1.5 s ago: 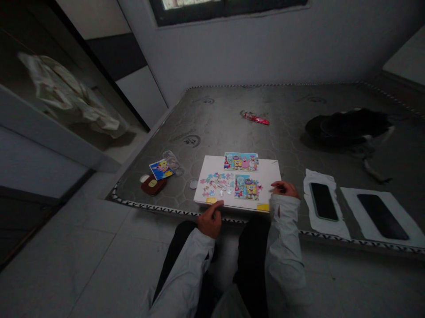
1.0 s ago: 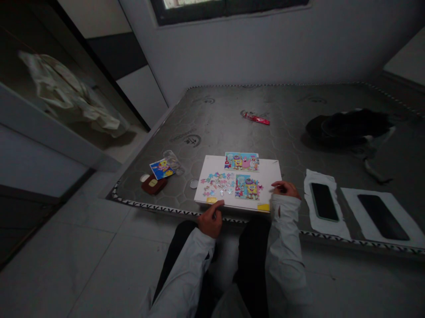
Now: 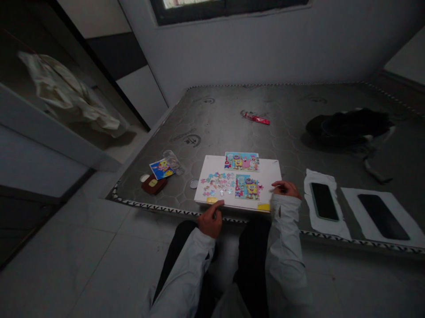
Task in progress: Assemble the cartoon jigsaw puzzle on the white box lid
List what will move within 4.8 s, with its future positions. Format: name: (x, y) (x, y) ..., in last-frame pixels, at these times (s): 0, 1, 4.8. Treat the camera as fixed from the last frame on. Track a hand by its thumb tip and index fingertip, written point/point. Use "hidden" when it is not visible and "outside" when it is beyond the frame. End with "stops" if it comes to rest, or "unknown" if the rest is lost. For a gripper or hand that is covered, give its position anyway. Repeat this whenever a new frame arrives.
left hand: (216, 209)/(223, 202) (216, 209)/(223, 202) (228, 179)/(228, 177)

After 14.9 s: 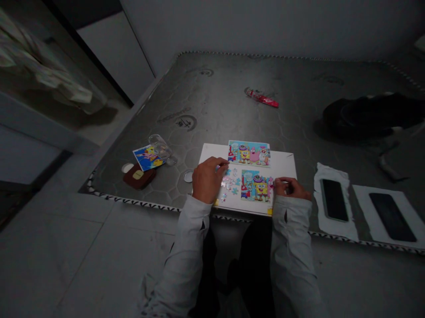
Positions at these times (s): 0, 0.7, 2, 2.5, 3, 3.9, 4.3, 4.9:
small pink jigsaw piece: (218, 166) (262, 178) (270, 196) (271, 195) stops
left hand: (227, 167)/(229, 165) (253, 182)/(262, 177) (266, 196)/(264, 194) (267, 197)/(264, 194) (234, 178)/(234, 174) (201, 177)/(201, 176) (200, 180)/(200, 179) (204, 185)/(205, 184)

